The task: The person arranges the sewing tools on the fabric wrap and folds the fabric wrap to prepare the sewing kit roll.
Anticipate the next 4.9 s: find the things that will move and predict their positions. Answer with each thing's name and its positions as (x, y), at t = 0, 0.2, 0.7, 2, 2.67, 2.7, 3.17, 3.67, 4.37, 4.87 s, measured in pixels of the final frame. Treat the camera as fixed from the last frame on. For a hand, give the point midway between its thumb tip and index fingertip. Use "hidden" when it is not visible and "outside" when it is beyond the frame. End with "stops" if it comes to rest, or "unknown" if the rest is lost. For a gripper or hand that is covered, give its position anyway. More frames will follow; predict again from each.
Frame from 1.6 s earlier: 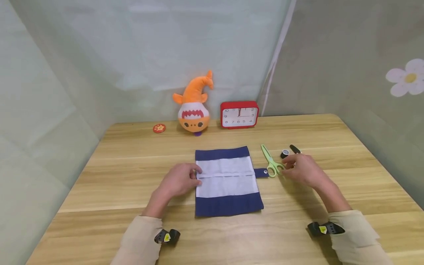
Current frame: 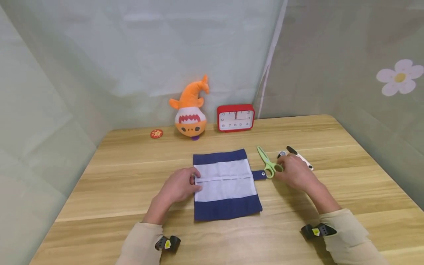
light green scissors: (268, 164) (268, 164) (267, 162) (250, 151) (233, 163) (233, 163) (229, 166) (226, 167) (222, 164) (216, 164)
right hand: (268, 171) (268, 170) (269, 165) (257, 154) (240, 158) (240, 158) (234, 157) (229, 157) (222, 150) (212, 151)

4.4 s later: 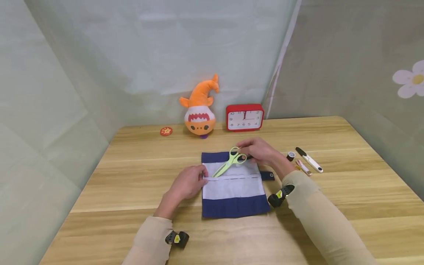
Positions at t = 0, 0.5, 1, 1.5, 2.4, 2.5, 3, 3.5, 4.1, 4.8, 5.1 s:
light green scissors: (230, 163) (224, 163) (223, 165) (222, 166) (216, 166) (216, 167) (212, 173) stops
left hand: (199, 181) (199, 181) (199, 181) (199, 181) (199, 181) (199, 181) (199, 180) (199, 180) (198, 180) (209, 178) (213, 179)
right hand: (230, 149) (221, 149) (223, 150) (227, 159) (218, 156) (217, 157) (212, 161) (209, 165) (209, 165) (217, 160) (236, 153)

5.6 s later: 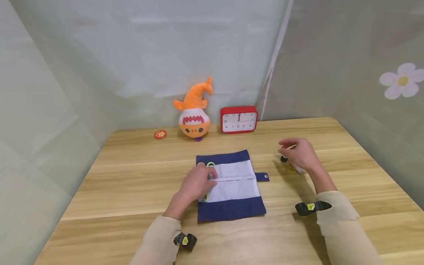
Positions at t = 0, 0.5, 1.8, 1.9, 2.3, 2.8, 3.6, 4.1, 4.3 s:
black thread spool: (284, 158) (284, 157) (246, 149) (239, 151) (225, 161) (222, 170) stops
right hand: (272, 148) (277, 154) (240, 147) (233, 148) (219, 159) (215, 168) stops

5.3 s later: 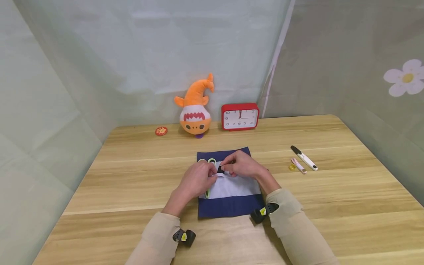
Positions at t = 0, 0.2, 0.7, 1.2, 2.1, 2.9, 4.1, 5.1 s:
left hand: (208, 176) (208, 176) (208, 176) (208, 177) (209, 178) (209, 178) (208, 179) (220, 175)
right hand: (214, 169) (214, 169) (215, 170) (214, 176) (214, 177) (214, 179) (214, 178) (288, 149)

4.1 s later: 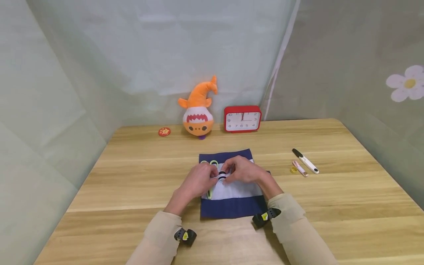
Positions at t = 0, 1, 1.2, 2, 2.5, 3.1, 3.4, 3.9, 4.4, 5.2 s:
white thread snips with black cap: (305, 160) (305, 160) (305, 160) (306, 160) (304, 160) (304, 156) (302, 155) (300, 152) (289, 151) (256, 146)
left hand: (210, 179) (222, 175) (222, 177) stops
right hand: (215, 179) (290, 151) (299, 154) (306, 170) (306, 169) (307, 160) (305, 159) (305, 155) (295, 150) (261, 140)

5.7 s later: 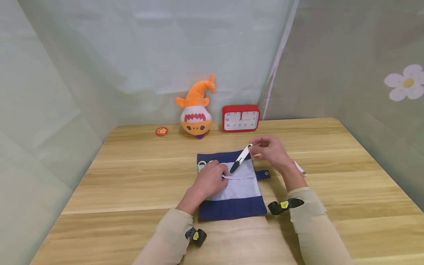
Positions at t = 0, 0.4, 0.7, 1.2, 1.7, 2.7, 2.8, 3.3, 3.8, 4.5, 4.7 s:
white thread snips with black cap: (242, 157) (238, 160) (236, 160) (233, 165) (231, 169) (229, 174) (229, 174) (229, 178) stops
right hand: (243, 147) (237, 150) (235, 149) (228, 152) (224, 155) (221, 160) (221, 161) (220, 165) stops

